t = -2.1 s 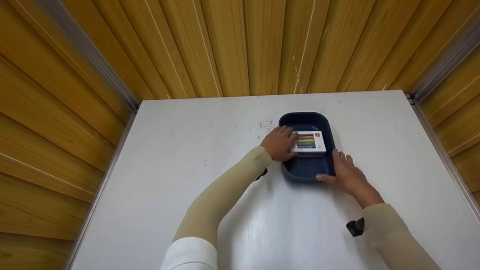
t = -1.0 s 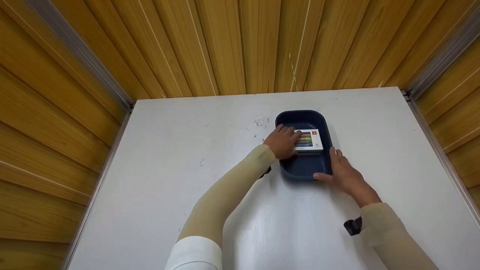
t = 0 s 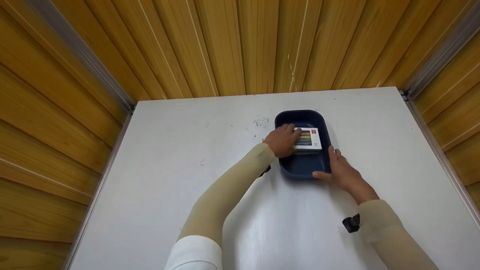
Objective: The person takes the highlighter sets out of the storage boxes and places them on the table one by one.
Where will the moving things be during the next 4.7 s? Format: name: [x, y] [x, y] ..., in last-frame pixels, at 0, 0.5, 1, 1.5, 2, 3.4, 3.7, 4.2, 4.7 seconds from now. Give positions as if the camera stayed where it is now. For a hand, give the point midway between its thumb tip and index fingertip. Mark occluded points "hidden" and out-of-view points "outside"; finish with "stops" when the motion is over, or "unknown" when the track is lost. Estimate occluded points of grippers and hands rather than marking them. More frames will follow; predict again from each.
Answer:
white highlighter set box: [301, 139] [301, 137] [300, 135] [298, 134] [297, 133] [288, 130] [287, 129] [284, 128] [281, 127]
left hand: [302, 142] [301, 140] [302, 139] [301, 138] [299, 138] [290, 135] [289, 134] [285, 133] [283, 132]

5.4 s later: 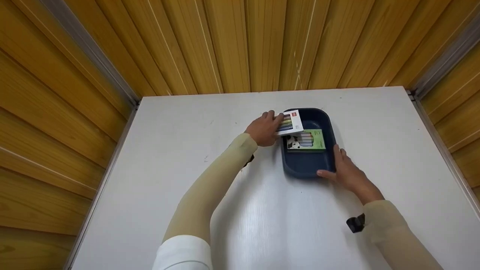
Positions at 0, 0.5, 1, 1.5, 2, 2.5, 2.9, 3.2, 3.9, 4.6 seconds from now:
white highlighter set box: [282, 124] [279, 122] [276, 122] [273, 122] [270, 121] [266, 122] [261, 122] [259, 123] [260, 125] [262, 125]
left hand: [284, 128] [281, 126] [279, 126] [276, 125] [274, 124] [271, 126] [266, 125] stops

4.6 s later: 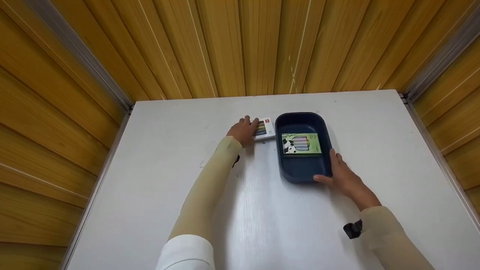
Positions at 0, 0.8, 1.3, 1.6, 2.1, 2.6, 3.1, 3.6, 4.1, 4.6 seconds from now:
left hand: [259, 131] [260, 129] [260, 128] [260, 128] [260, 128] [260, 130] [260, 128] [264, 128] [270, 126] [275, 126]

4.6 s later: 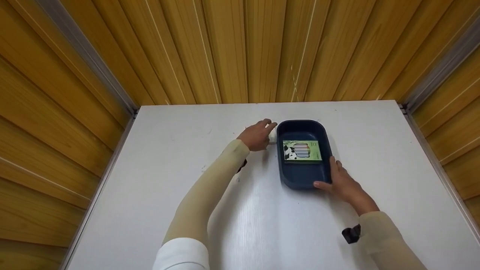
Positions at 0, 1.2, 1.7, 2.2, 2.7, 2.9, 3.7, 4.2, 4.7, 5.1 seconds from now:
left hand: [277, 133] [299, 142] [302, 146] [303, 154] stops

